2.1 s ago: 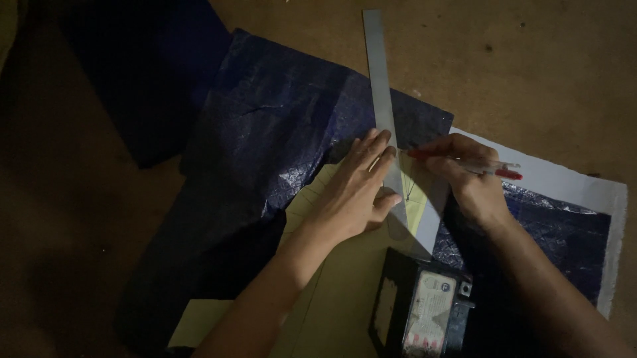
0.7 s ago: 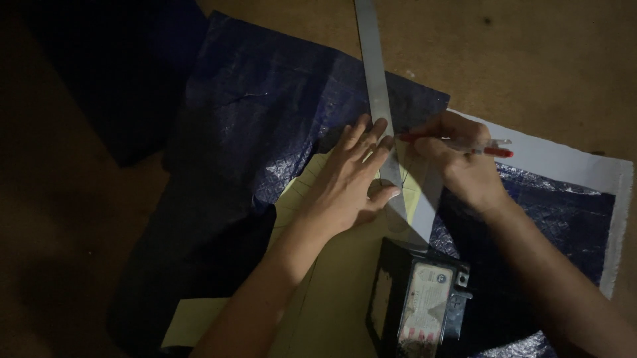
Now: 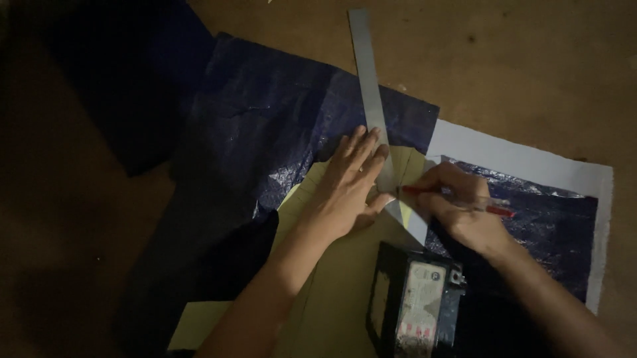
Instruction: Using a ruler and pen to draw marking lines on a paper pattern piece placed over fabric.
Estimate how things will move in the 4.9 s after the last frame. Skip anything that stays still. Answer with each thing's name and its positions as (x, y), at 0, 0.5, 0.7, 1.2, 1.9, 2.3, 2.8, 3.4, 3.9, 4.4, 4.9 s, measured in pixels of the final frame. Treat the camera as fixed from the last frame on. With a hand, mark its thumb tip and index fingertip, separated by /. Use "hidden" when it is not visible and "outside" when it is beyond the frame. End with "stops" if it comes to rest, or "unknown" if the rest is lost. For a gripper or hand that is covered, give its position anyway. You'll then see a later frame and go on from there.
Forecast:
metal ruler: (375, 119) (379, 119) (391, 124) (393, 123) (395, 121) (395, 122) (395, 119) (394, 122) (362, 130) (367, 129) (368, 131)
red ballpoint pen: (458, 201) (490, 177) (467, 168) (463, 164) (461, 164) (457, 164) (450, 173) (473, 178) (444, 164) (435, 159) (431, 154)
left hand: (392, 198)/(385, 151) (392, 197)/(387, 151) (390, 200)/(393, 154) (387, 202)/(395, 154) (390, 200)/(396, 153) (389, 201)/(395, 153) (388, 202)/(394, 153) (392, 200)/(393, 153) (346, 207)/(362, 158) (358, 203)/(368, 159) (362, 204)/(371, 158)
right hand: (419, 203)/(412, 191) (435, 178)/(431, 169) (423, 165)/(421, 154) (418, 162)/(414, 149) (418, 161)/(413, 149) (418, 165)/(413, 151) (415, 176)/(409, 159) (423, 177)/(419, 165) (403, 163)/(401, 150) (395, 156)/(391, 146) (391, 155)/(391, 144)

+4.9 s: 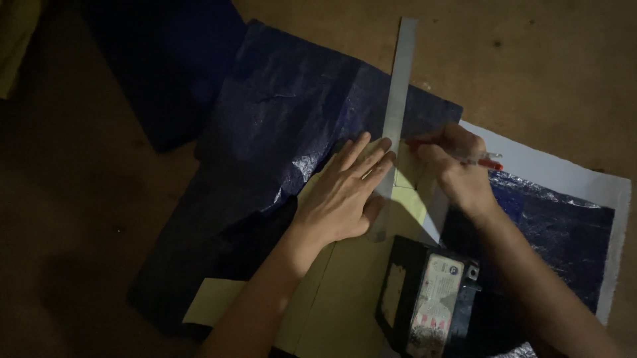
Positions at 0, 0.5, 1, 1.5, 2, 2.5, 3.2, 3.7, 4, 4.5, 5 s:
metal ruler: (393, 127) (394, 128) (394, 128) (393, 131) (377, 126) (369, 122) (368, 122) (370, 121) (368, 121) (368, 119) (370, 126)
red ballpoint pen: (454, 154) (454, 153) (450, 182) (481, 169) (465, 159) (445, 155) (439, 151) (437, 150) (434, 151) (449, 203) (458, 160)
left hand: (381, 200)/(394, 154) (385, 202)/(396, 156) (387, 202)/(396, 158) (381, 206)/(392, 158) (388, 202)/(381, 156) (398, 201)/(376, 152) stops
right hand: (414, 153)/(415, 142) (415, 154)/(413, 141) (413, 185)/(406, 169) (429, 170)/(430, 159) (423, 161)/(423, 148) (403, 159)/(404, 150) (392, 160)/(394, 150) (410, 161)/(402, 151) (405, 161)/(397, 150) (410, 200)/(403, 188) (413, 161)/(414, 150)

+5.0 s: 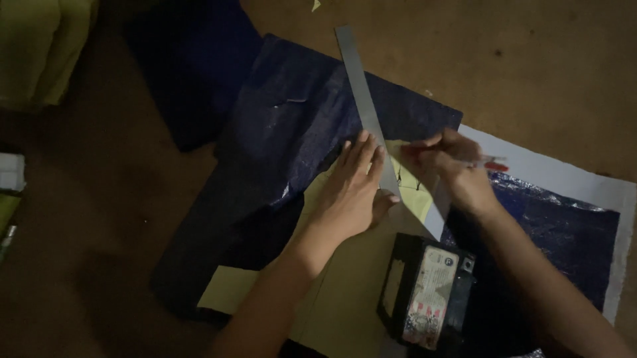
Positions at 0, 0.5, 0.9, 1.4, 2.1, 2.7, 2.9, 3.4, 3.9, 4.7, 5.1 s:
metal ruler: (372, 127) (371, 124) (371, 124) (353, 129) (344, 132) stops
red ballpoint pen: (455, 159) (455, 182) (452, 201) (464, 174) (424, 147) (421, 146) (421, 145) (416, 145) (412, 156) (454, 167) (452, 182)
left hand: (401, 198)/(380, 152) (399, 200)/(380, 151) (400, 198)/(380, 152) (392, 198)/(365, 155) (399, 193)/(361, 156) (398, 191)/(362, 152) (398, 191)/(361, 151) (380, 178)/(366, 149) (396, 185)/(364, 149) (379, 176)/(365, 151) (407, 192)/(364, 153)
right hand: (412, 160)/(413, 149) (413, 184)/(409, 172) (413, 194)/(410, 185) (420, 176)/(416, 170) (378, 160)/(386, 148) (378, 158)/(382, 151) (380, 156)/(381, 151) (380, 153)/(379, 152) (379, 173)/(380, 164) (410, 169)/(410, 167) (414, 181)/(407, 167)

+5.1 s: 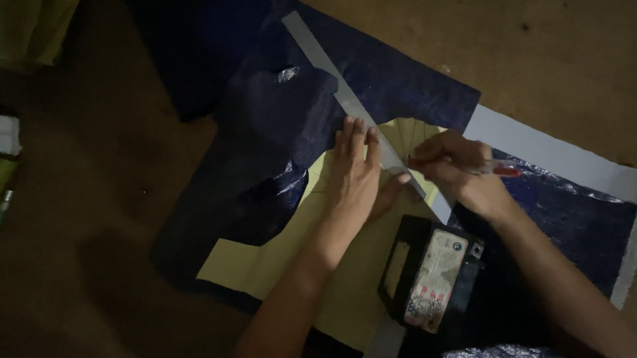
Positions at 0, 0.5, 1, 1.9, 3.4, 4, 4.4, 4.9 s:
metal ruler: (351, 105) (352, 108) (338, 108) (346, 112) (354, 109) stops
red ballpoint pen: (464, 167) (472, 157) (444, 137) (429, 128) (422, 129) (420, 129) (420, 130) (419, 134)
left hand: (415, 175)/(373, 132) (404, 180)/(369, 135) (380, 184)/(359, 142) (386, 191)/(364, 145) (386, 184)/(367, 135) stops
right hand: (423, 165)/(417, 149) (424, 159)/(419, 144) (405, 148)/(403, 135) (392, 131)/(391, 122) (390, 128)/(380, 124) (389, 141)/(384, 119) (384, 142)/(383, 117) (390, 154)/(382, 129)

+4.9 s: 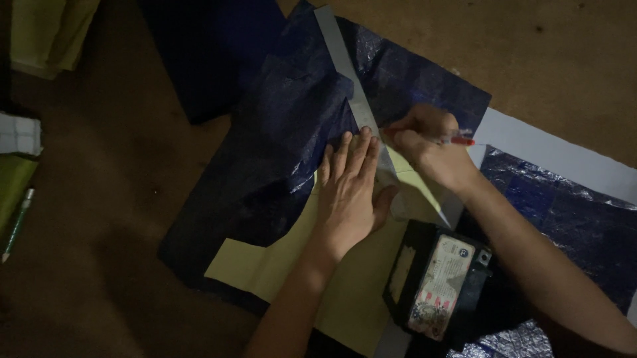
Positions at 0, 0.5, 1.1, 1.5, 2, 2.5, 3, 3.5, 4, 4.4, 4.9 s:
metal ruler: (360, 108) (361, 109) (360, 114) (347, 117) (344, 115) (345, 115) (344, 115) (346, 116) (347, 118) (352, 120) (354, 116)
red ballpoint pen: (429, 136) (459, 180) (461, 139) (433, 132) (429, 131) (424, 128) (420, 131) (439, 160) (447, 161) (402, 161) (394, 156)
left hand: (395, 187)/(376, 140) (396, 188)/(375, 141) (395, 187)/(373, 143) (391, 188)/(362, 147) (394, 187)/(365, 146) (395, 186)/(367, 144) (398, 184)/(367, 143) (393, 182)/(368, 143) (393, 180)/(366, 139) (356, 196)/(346, 179) (359, 198)/(346, 180)
right hand: (399, 156)/(390, 131) (417, 178)/(407, 166) (403, 172)/(399, 160) (388, 141)/(393, 130) (386, 141)/(386, 133) (385, 140)/(388, 140) (382, 138)/(380, 133) (401, 161)/(395, 148) (399, 153)/(396, 142) (386, 170)/(390, 144) (387, 162)/(392, 138)

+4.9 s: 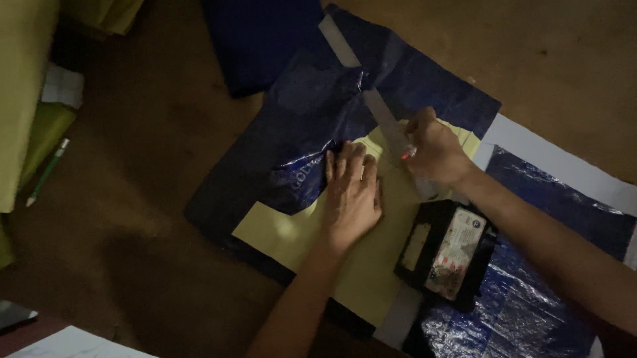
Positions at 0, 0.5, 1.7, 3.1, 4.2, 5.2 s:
metal ruler: (378, 107) (434, 78) (350, 106) (362, 110) (362, 109) (349, 102)
red ballpoint pen: (411, 147) (515, 105) (450, 117) (439, 119) (433, 126) (452, 130)
left hand: (379, 179)/(369, 161) (376, 186)/(371, 158) (390, 168)/(398, 159) (392, 179)/(406, 164) (386, 183)/(405, 165) (395, 173)/(382, 176)
right hand: (404, 152)/(411, 131) (474, 107)/(477, 85) (408, 127)/(411, 116) (399, 130)/(403, 133) (403, 134)/(399, 130) (417, 139)/(424, 121)

